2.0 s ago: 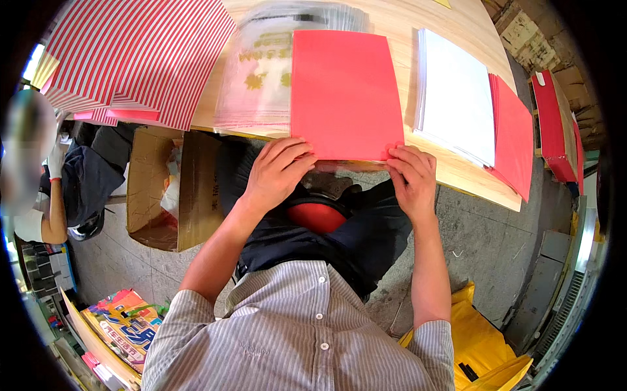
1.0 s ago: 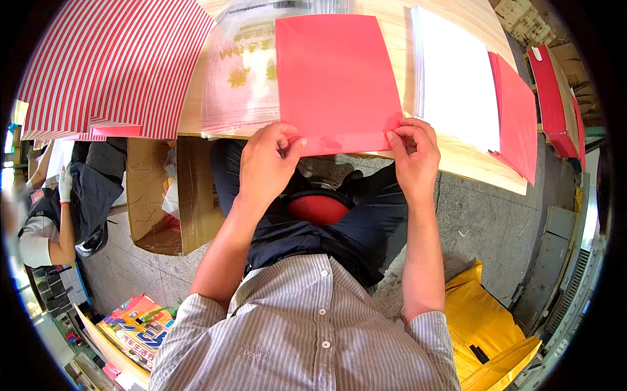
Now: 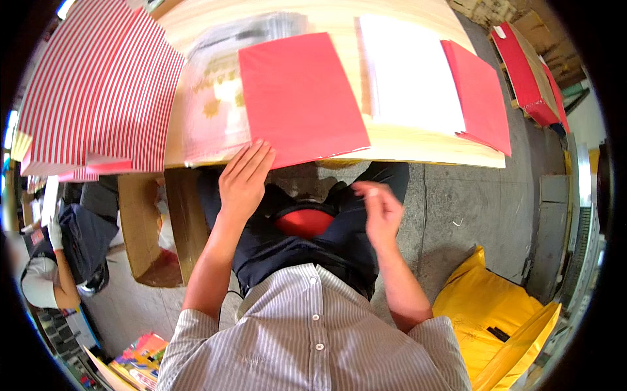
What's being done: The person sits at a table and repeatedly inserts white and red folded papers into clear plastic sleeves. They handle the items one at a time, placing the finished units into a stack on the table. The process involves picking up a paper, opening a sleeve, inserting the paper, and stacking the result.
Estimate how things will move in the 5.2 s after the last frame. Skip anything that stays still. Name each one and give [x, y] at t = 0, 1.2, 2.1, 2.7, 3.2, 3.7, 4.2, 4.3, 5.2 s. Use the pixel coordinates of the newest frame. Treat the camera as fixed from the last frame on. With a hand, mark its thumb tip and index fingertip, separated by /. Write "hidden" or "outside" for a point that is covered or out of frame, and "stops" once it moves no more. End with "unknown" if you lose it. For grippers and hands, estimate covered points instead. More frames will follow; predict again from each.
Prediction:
red paper pack in clear sleeve: [301, 99] [491, 106] [479, 102] [475, 97] [475, 98] [477, 98] [479, 92] stops
left hand: [259, 165]/[270, 151] [269, 213]/[269, 195] [268, 214]/[271, 201] [268, 217]/[271, 207] [273, 219]/[277, 209] [273, 219]/[275, 210] [271, 222]/[277, 213] [267, 220]/[274, 210] [253, 156]/[248, 131]
right hand: [368, 188]/[364, 177] [501, 144]/[503, 138] [506, 141]/[520, 145] [498, 152]/[505, 136] [503, 154]/[506, 135] [498, 155]/[506, 138] [491, 132]/[498, 110] [463, 123]/[469, 98] [288, 164]/[280, 126]

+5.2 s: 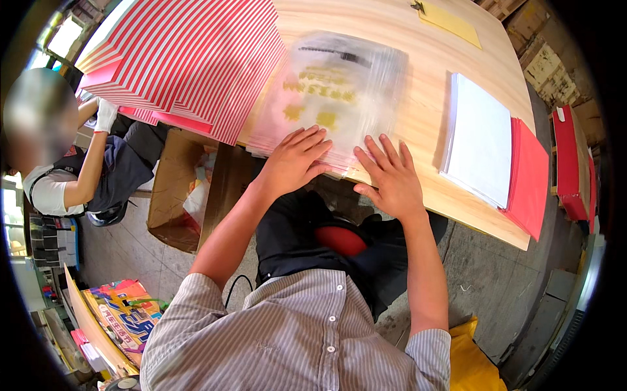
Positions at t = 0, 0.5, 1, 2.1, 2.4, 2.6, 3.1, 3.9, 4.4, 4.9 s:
clear printed plastic sleeve: [328, 98] [325, 100] [352, 109] [368, 128] [349, 120] [346, 114] [322, 78] stops
bunch of white paper sheets: [108, 24] [108, 24] [108, 24] [108, 24] [108, 24] [108, 24] outside outside stops
left hand: [326, 166]/[330, 142] [322, 155]/[327, 148] [358, 168]/[359, 163] [317, 167]/[319, 172] [293, 168]/[292, 170] [206, 150]/[202, 144] [111, 52]/[123, 22] [105, 42]/[121, 18] stops
right hand: [355, 186]/[360, 149] [355, 185]/[361, 148] [383, 201]/[378, 191] [399, 203]/[390, 205] [402, 206]/[391, 208] [410, 218]/[398, 219] [418, 224]/[424, 220] [420, 228]/[422, 224] [419, 225]/[420, 222] [417, 223]/[419, 219]

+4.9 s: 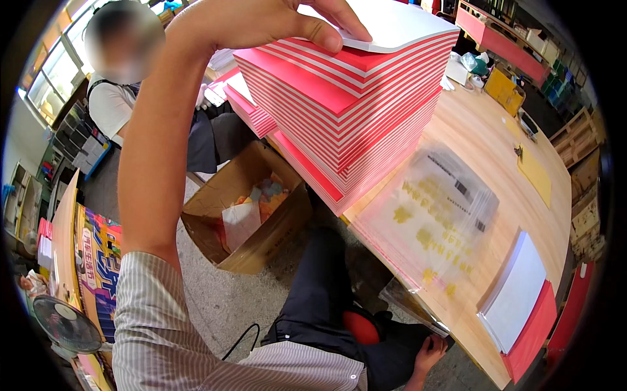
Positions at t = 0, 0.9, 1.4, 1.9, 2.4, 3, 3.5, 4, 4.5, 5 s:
bunch of white paper sheets: [387, 22] [366, 5] [374, 12] [374, 14] [380, 24] [382, 28] [377, 13] [374, 3] [385, 7] [400, 11]
left hand: [331, 44]/[364, 33] [347, 48]/[363, 47] [323, 42]/[357, 41] [318, 42]/[356, 39] [337, 46]/[358, 37] [339, 50]/[360, 38] [338, 45]/[363, 39] [346, 35]/[360, 23] [336, 34]/[344, 20] [337, 15]/[344, 2]
right hand: [428, 340]/[431, 337] [446, 144]/[478, 102] [365, 70]/[422, 26] [366, 65]/[411, 28] [360, 56]/[402, 25] [365, 54]/[396, 21] [373, 52]/[400, 22] [366, 51]/[395, 25] [363, 49]/[399, 21] [460, 256]/[486, 233]

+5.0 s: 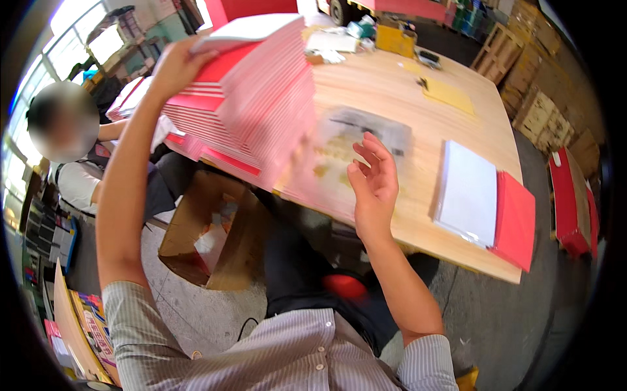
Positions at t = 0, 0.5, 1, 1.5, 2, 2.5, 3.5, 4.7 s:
bunch of white paper sheets: [250, 28] [232, 26] [410, 195] [390, 185] [410, 174] [440, 246] [410, 260] [434, 292]
left hand: [208, 52]/[212, 41] outside [364, 158]/[362, 152] [346, 158]/[346, 148] [364, 154]/[358, 139] [373, 197]/[388, 182] [366, 250]/[373, 239] [332, 262]/[336, 241]
right hand: [350, 166]/[364, 142] [505, 215]/[513, 167] [448, 236]/[462, 213] [430, 213]/[435, 202] [446, 220]/[454, 206] [457, 293]/[460, 281] [427, 319]/[438, 305] [442, 330]/[443, 317]

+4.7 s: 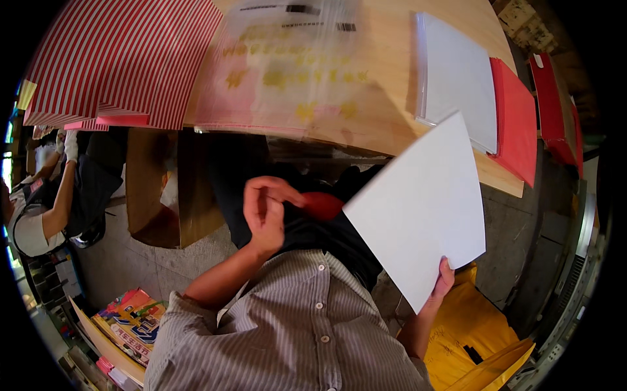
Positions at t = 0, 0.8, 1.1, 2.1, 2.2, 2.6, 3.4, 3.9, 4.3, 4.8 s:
clear printed plastic sleeve: [321, 78] [315, 80] [316, 82] [318, 87] [319, 87] [326, 94] [319, 92] stops
bunch of white paper sheets: [426, 207] [359, 237] [351, 233] [353, 224] [361, 222] [386, 208] [397, 207] [395, 204] stops
left hand: [279, 206]/[279, 171] [290, 146]/[295, 143] [292, 147]/[298, 139] [293, 161]/[301, 151] [291, 163]/[301, 154] [297, 177]/[311, 165] [309, 188]/[314, 164] [307, 185]/[317, 168] [309, 184]/[318, 169] [310, 185]/[307, 159]
right hand: [441, 259]/[440, 239] [416, 264]/[416, 244] [410, 258]/[409, 236] [411, 252]/[409, 232] [414, 252]/[413, 232] [424, 253]/[431, 235] stops

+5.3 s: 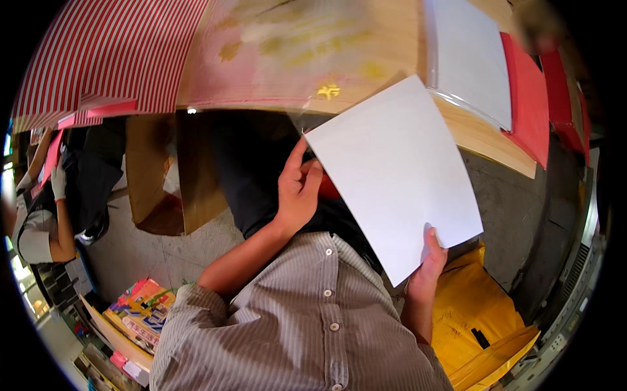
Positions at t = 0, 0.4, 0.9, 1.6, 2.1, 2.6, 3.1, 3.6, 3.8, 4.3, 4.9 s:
clear printed plastic sleeve: [325, 54] [311, 41] [313, 34] [318, 34] [317, 33] [337, 40] [369, 80] [375, 72] [380, 69] [360, 55] [366, 42]
bunch of white paper sheets: [402, 174] [380, 167] [372, 161] [379, 163] [376, 166] [378, 158] [389, 133] [389, 110] [392, 95] [365, 69] [369, 42]
left hand: [318, 166]/[308, 135] [321, 145]/[318, 128] [321, 123]/[343, 118] [349, 128]/[357, 120] [362, 136]/[368, 127] [374, 175]/[379, 166] [376, 181]/[381, 170] [366, 163]/[371, 150] [360, 148]/[368, 140] [347, 117]/[350, 108] [358, 119]/[366, 124]
right hand: [429, 228]/[433, 212] [412, 220]/[415, 203] [401, 228]/[406, 211] [399, 243]/[402, 225] [396, 247]/[400, 227] [396, 237]/[400, 219] [397, 209]/[397, 189] [391, 181]/[391, 160] [393, 159]/[390, 138] [365, 129]/[368, 103] [373, 104]/[381, 87]

